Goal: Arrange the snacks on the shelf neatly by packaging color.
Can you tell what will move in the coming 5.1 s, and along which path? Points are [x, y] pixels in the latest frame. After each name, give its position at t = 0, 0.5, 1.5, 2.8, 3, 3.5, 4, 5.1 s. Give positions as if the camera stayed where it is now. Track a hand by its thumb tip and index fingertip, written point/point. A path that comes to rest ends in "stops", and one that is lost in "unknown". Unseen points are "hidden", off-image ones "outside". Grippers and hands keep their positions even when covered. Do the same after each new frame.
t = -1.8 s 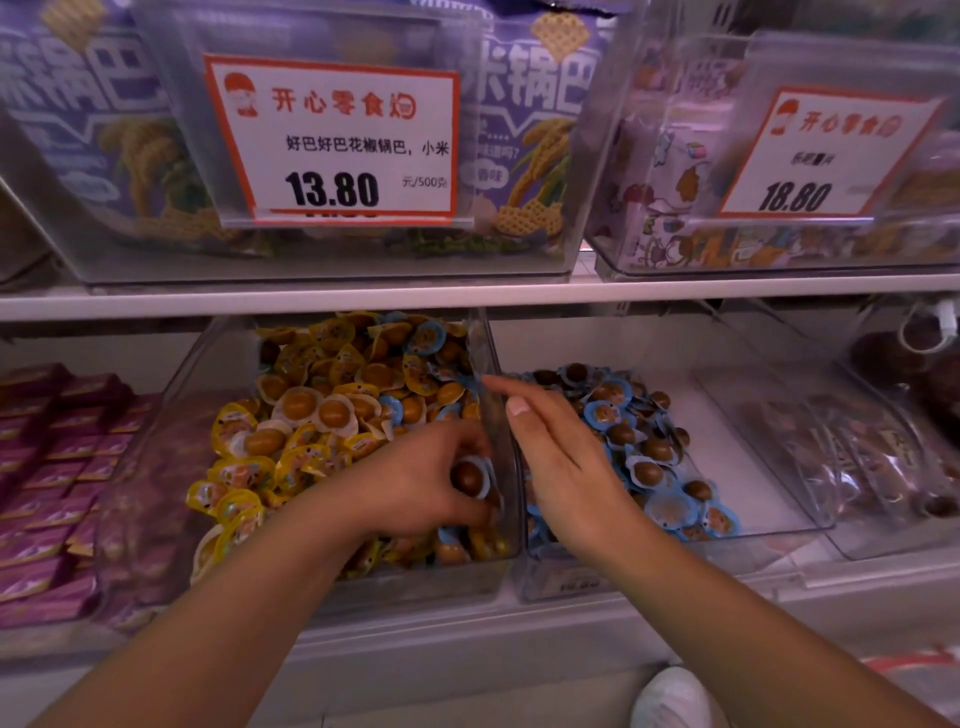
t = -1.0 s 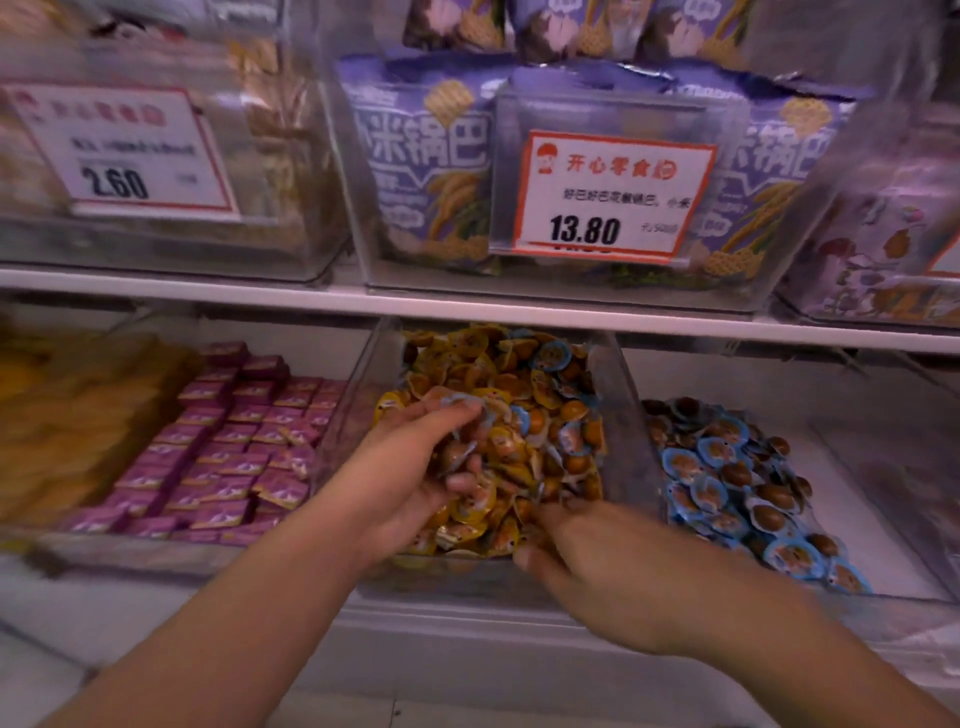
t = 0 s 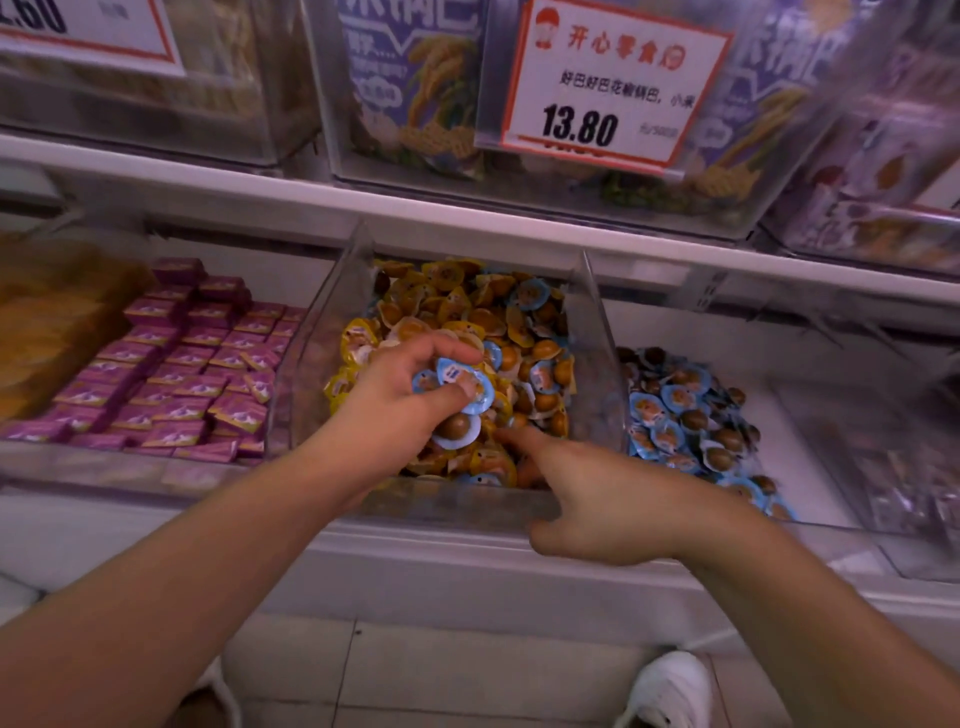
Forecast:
bunch of blue-lidded snack cups: [462, 402] [449, 395] [461, 349] hidden hidden hidden hidden hidden
bunch of blue-lidded snack cups: hidden hidden hidden [498, 359] [503, 359] [514, 360] hidden [530, 331]
left hand: [473, 378]/[479, 360] [461, 367]/[471, 357] [471, 330]/[479, 299] [480, 361]/[456, 370] [526, 377]/[513, 353] [519, 354]/[532, 351] [561, 357]/[548, 334] [537, 307]/[529, 285]
right hand: [519, 526]/[490, 432] [476, 499]/[459, 387] [505, 354]/[481, 346] [580, 370]/[572, 330] [589, 369]/[569, 332] [583, 373]/[570, 337] stops

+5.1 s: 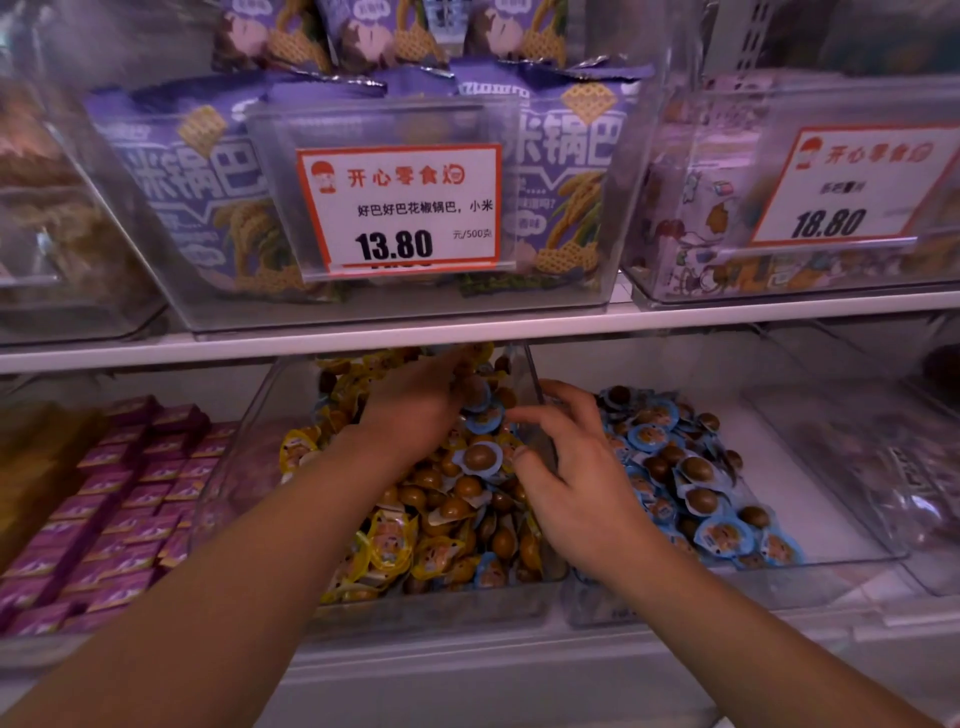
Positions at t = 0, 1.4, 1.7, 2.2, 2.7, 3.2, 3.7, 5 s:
bunch of blue-lidded snack cups: [477, 402] [325, 457] [432, 460] [677, 388] hidden hidden hidden hidden
left hand: [477, 378]/[469, 356] [321, 428]/[352, 436] [446, 478]/[430, 417] [484, 480]/[494, 457] [511, 406]/[505, 358] [418, 463]/[428, 439] [522, 417]/[506, 393] [330, 425]/[333, 426]
right hand: [514, 442]/[501, 413] [432, 428]/[419, 411] [420, 398]/[364, 430] [639, 383]/[638, 396] [519, 428]/[512, 387] [525, 433]/[522, 386] [524, 429]/[522, 384] [436, 439]/[433, 431]

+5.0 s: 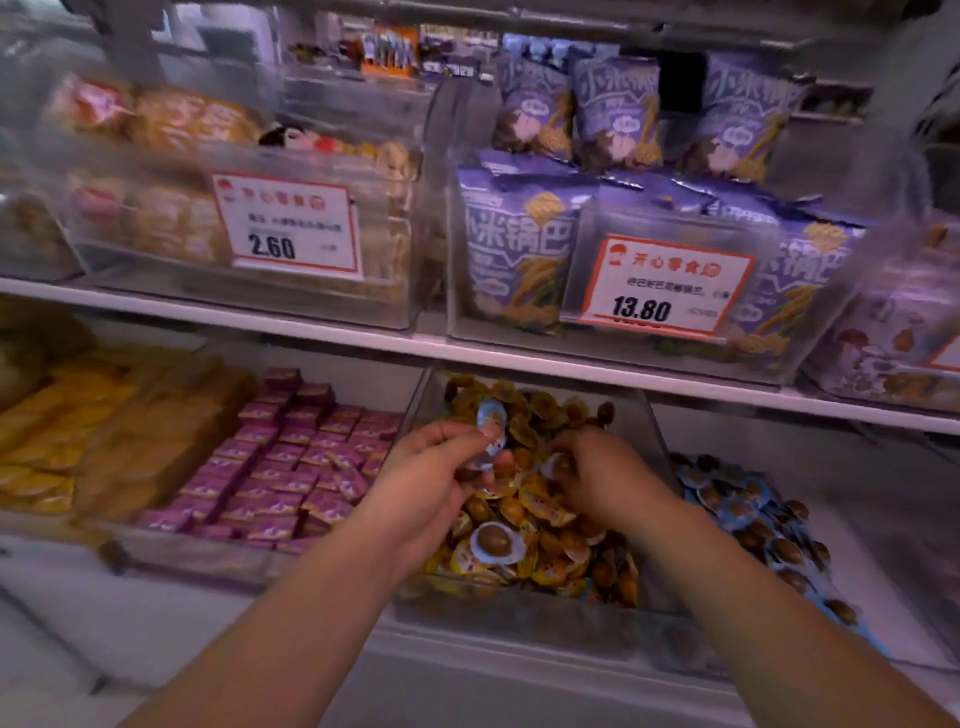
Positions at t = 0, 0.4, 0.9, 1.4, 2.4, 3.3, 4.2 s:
bunch of blue-lidded snack cups: [489, 432] [459, 459] [482, 452] [658, 471] hidden hidden hidden
blue-lidded snack cup: [497, 543] [478, 542] [540, 480] [662, 456] hidden hidden hidden
left hand: [493, 432]/[491, 433] [464, 447]/[475, 420] [487, 443]/[497, 423] [665, 506]/[647, 416] [558, 514]/[527, 499] [607, 431]/[608, 421] [596, 446]/[597, 436]
right hand: [551, 465]/[544, 457] [474, 550]/[472, 520] [542, 480]/[546, 469] [634, 445]/[618, 433] [654, 485]/[646, 446] [669, 488]/[644, 451] [671, 484]/[645, 444]

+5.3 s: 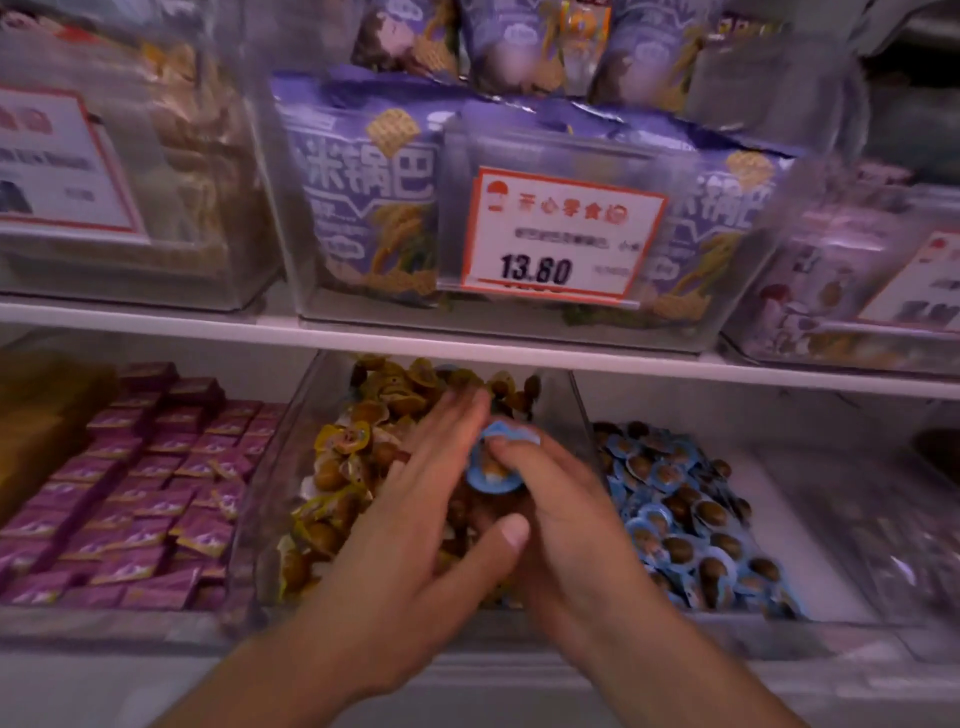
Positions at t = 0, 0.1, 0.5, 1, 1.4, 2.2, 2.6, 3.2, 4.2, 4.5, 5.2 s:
bunch of blue-lidded snack cups: [499, 456] [550, 440] [697, 493] hidden hidden hidden hidden hidden hidden hidden hidden
bunch of blue-lidded snack cups: hidden hidden hidden [504, 476] [506, 468] [510, 451] [407, 448] [372, 496] [384, 394] [405, 439] [396, 454]
bunch of blue-lidded snack cups: hidden hidden hidden hidden hidden hidden hidden hidden [476, 424] [497, 468] [479, 453]
left hand: [517, 516]/[488, 393] [509, 501]/[499, 405] [537, 525]/[546, 496] [522, 479]/[497, 474] [544, 459]/[537, 459] [501, 443]/[505, 450] [396, 441]/[401, 447] [375, 490]/[375, 493] [367, 385]/[380, 388] [387, 423]/[391, 434] [383, 440]/[389, 447]
right hand: [484, 440]/[468, 421] [541, 421]/[527, 412] [678, 493]/[676, 469] [617, 463]/[594, 446] [613, 462]/[585, 462] [633, 452]/[609, 443] [474, 515]/[481, 478] [460, 468]/[486, 497] [510, 412]/[490, 413] [486, 446]/[481, 412] [494, 513]/[472, 442]

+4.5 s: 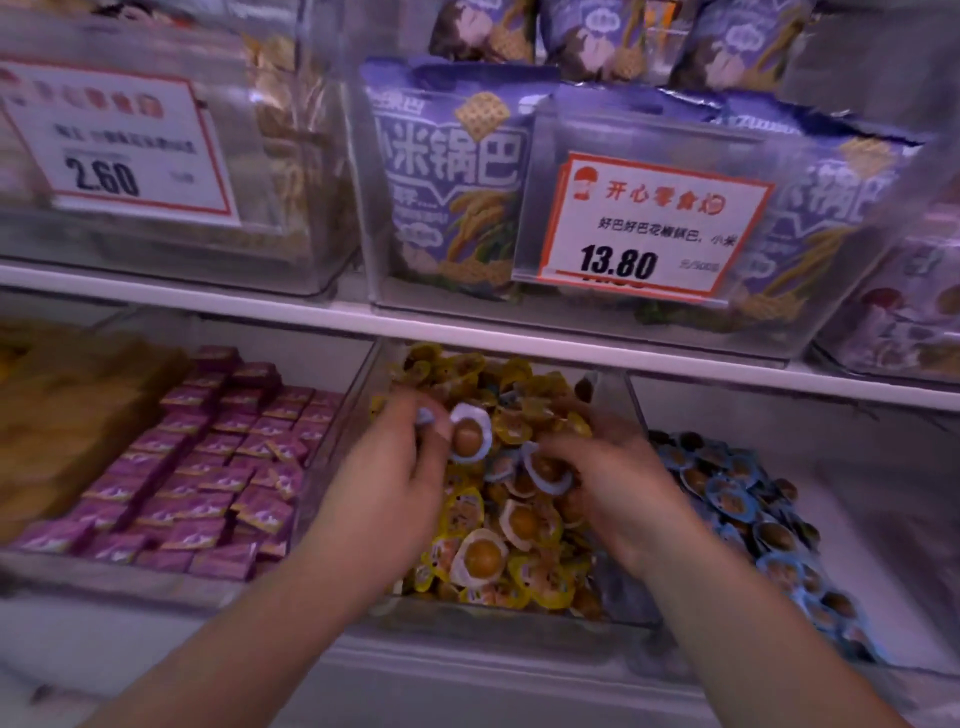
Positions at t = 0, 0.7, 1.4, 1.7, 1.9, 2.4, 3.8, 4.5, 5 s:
bunch of blue-lidded snack cups: [458, 432] [448, 447] [458, 440] [443, 436] [447, 427] [479, 420] hidden hidden hidden
bunch of blue-lidded snack cups: [546, 468] [527, 452] [519, 437] [516, 431] [531, 423] [543, 458] hidden hidden hidden
left hand: [440, 415]/[444, 426] [435, 432]/[441, 439] [441, 431]/[450, 438] [426, 424]/[439, 430] [432, 419]/[442, 430] [466, 416]/[473, 423] [619, 567]/[614, 513] [507, 543]/[555, 495] [612, 544]/[574, 485]
right hand: [535, 445]/[531, 411] [540, 514]/[519, 441] [523, 440]/[520, 398] [521, 444]/[511, 410] [509, 417]/[512, 386] [557, 430]/[527, 429] [623, 473]/[619, 418] [635, 484]/[615, 418] [635, 485]/[614, 420]

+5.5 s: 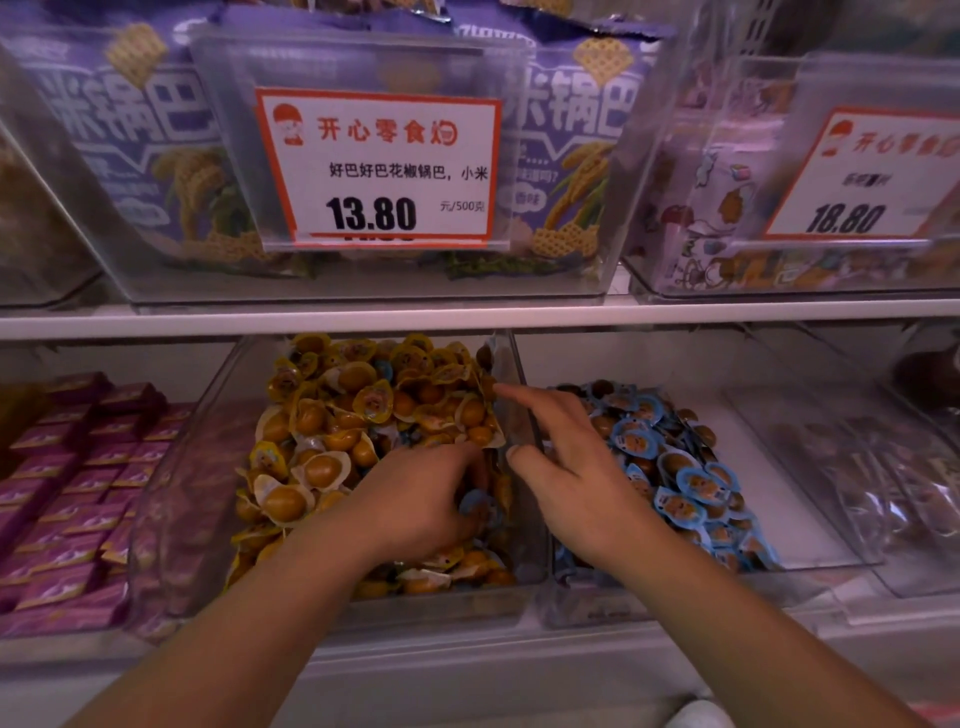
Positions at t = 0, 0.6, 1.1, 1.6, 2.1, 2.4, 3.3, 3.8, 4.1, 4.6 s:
bunch of blue-lidded snack cups: [478, 506] [389, 419] [341, 525] [334, 473] [276, 440] [271, 424] hidden hidden hidden hidden
blue-lidded snack cup: hidden [372, 556] [389, 499] [403, 450] [415, 432] [422, 421] hidden hidden hidden hidden
left hand: [493, 515]/[484, 483] [388, 423]/[365, 384] [355, 523]/[339, 495] [353, 478]/[351, 449] [308, 435]/[305, 418] [300, 413]/[300, 403] [416, 477]/[433, 464] [338, 486]/[340, 467] [365, 507]/[361, 452] [364, 502]/[370, 444]
right hand: [515, 445]/[493, 381] [491, 412]/[473, 373] [373, 562]/[378, 546] [394, 462]/[390, 426] [369, 472]/[366, 431] [397, 420]/[389, 398] [661, 342]/[653, 349] [412, 460]/[371, 444] [369, 508]/[376, 440] [373, 491]/[384, 440]

